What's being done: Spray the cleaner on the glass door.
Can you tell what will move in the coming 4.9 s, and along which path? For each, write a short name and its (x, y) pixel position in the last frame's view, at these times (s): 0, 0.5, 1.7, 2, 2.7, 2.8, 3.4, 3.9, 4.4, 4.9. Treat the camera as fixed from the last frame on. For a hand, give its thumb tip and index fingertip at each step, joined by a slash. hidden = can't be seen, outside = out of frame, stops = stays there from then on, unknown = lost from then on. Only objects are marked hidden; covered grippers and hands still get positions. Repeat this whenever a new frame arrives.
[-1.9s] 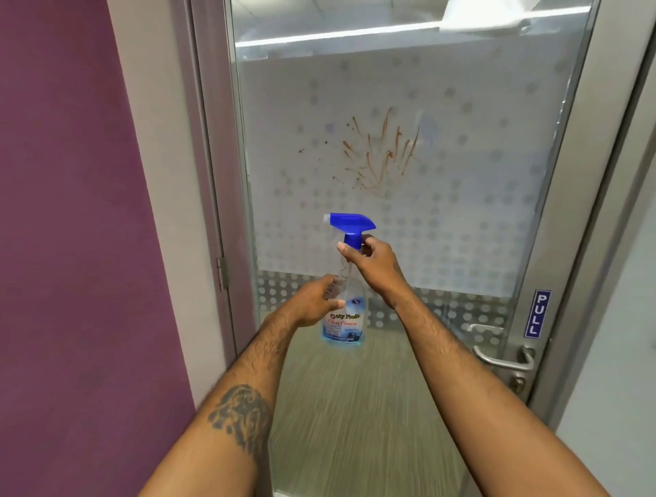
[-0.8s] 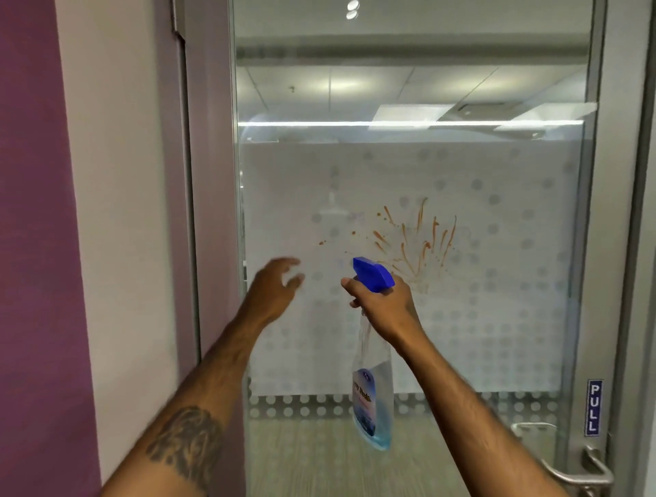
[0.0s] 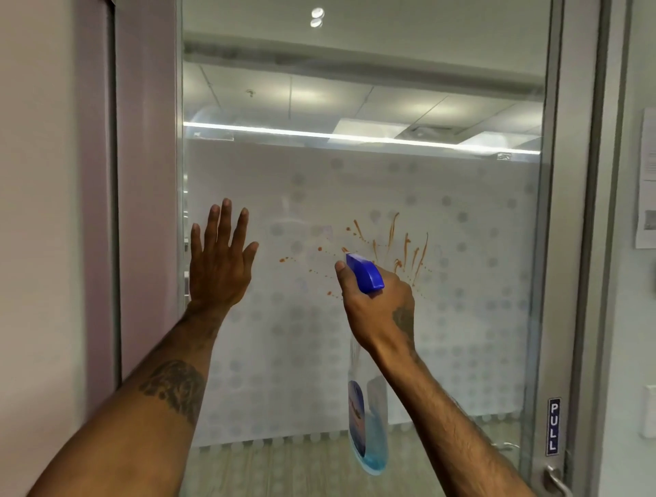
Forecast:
clear spray bottle with blue trigger head: (367, 371) (371, 363) (361, 371) (373, 368) (464, 364) (477, 365) (477, 451) (451, 470) outside hidden
left hand: (254, 244)/(239, 210) (255, 243)/(238, 209) (254, 243)/(238, 209) (253, 244)/(237, 208) (252, 243)/(237, 209) (253, 243)/(237, 209) (254, 244)/(238, 209) (250, 247)/(236, 220) (368, 348)/(357, 333) outside
right hand: (344, 261)/(350, 287) (353, 258)/(361, 284) (341, 257)/(353, 285) (353, 255)/(363, 281) (464, 255)/(473, 280) (484, 258)/(492, 284) (458, 325)/(459, 353) (418, 337)/(424, 371) (601, 409)/(596, 424) outside

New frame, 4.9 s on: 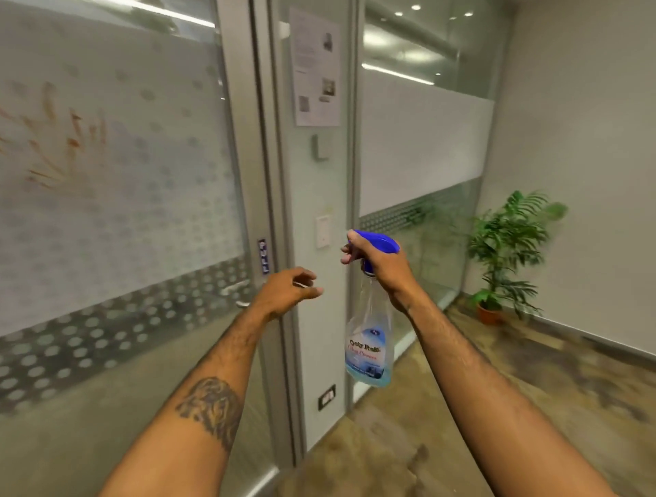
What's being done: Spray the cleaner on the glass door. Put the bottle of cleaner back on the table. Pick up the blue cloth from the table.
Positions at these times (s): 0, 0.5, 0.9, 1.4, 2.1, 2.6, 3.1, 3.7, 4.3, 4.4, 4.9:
clear spray bottle with blue trigger head: (370, 316) (523, 338) (628, 328) outside outside outside outside hidden hidden hidden hidden
left hand: (324, 296)/(316, 285) (512, 360)/(520, 342) (623, 361)/(626, 347) outside outside outside outside outside outside outside outside
right hand: (351, 233)/(347, 252) (520, 249)/(503, 278) (626, 273)/(623, 275) outside outside outside outside unknown

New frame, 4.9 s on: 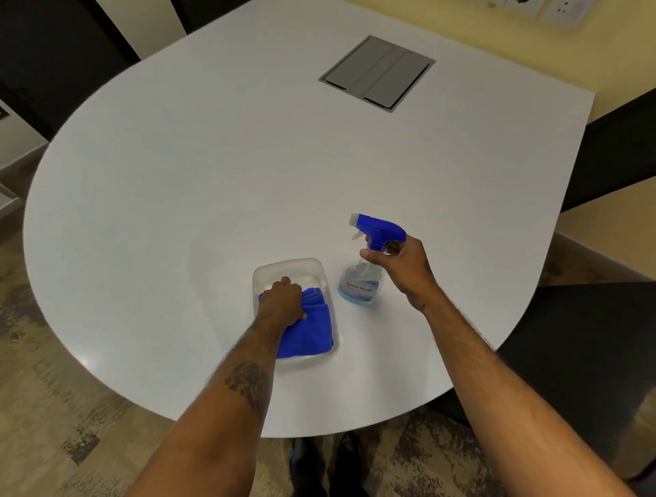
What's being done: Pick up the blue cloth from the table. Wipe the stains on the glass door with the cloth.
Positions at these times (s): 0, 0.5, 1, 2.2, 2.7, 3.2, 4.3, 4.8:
clear spray bottle with blue trigger head: (366, 265) (368, 284) (368, 284) hidden hidden hidden hidden hidden
folded blue cloth: (306, 326) (304, 320) (290, 322) hidden hidden hidden hidden hidden
left hand: (306, 313)/(295, 298) (312, 302)/(301, 290) (290, 270)/(278, 246) unknown
right hand: (363, 253)/(379, 233) (372, 272)/(392, 244) (357, 282)/(347, 303) unknown

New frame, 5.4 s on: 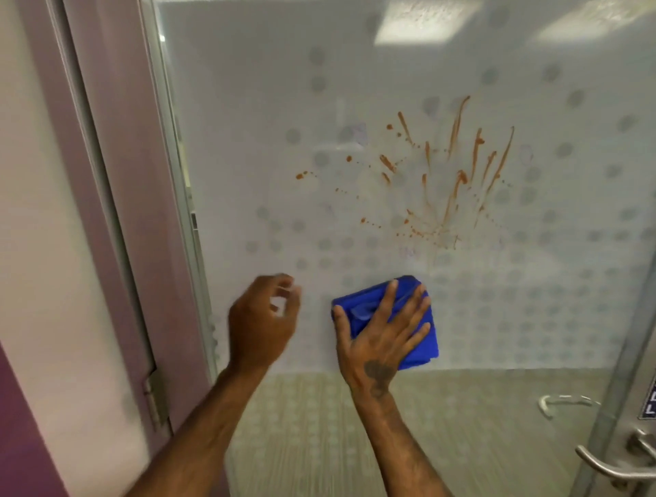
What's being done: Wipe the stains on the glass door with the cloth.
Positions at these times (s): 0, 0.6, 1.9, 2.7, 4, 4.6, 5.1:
folded blue cloth: (386, 322) (447, 311) (536, 215) (476, 181) (372, 165) (337, 162) (352, 149)
left hand: (297, 285)/(291, 281) (262, 200)/(243, 172) (261, 171)/(236, 129) (264, 170)/(236, 125) (266, 169)/(238, 126) (255, 168)/(240, 127) (247, 168)/(234, 129)
right hand: (340, 304)/(396, 283) (439, 284)/(480, 278) (540, 176)/(592, 171) (429, 192)/(494, 139) (329, 193)/(358, 124) (297, 182)/(306, 124) (316, 152)/(339, 102)

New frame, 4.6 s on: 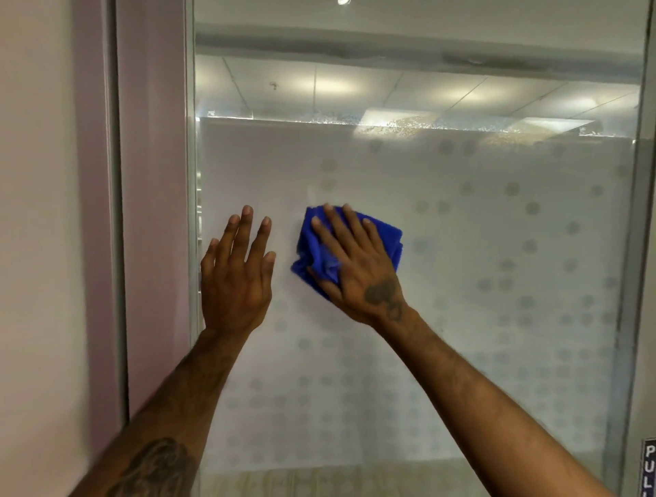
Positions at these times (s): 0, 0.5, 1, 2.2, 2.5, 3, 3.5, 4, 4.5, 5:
folded blue cloth: (346, 252) (360, 242) (351, 303) (477, 325) (356, 348) (510, 350) (387, 374) (435, 379) (369, 371) (300, 397)
left hand: (270, 254)/(258, 218) (263, 254)/(253, 219) (256, 252)/(243, 218) (257, 255)/(244, 221) (255, 257)/(239, 223) (253, 257)/(242, 223) stops
right hand: (310, 269)/(320, 219) (328, 243)/(348, 203) (330, 331)/(320, 286) (460, 306)/(490, 291) (319, 369)/(332, 319) (498, 334)/(531, 316) (350, 372)/(368, 339) (409, 378)/(427, 346) (343, 384)/(339, 348) (285, 409)/(268, 394)

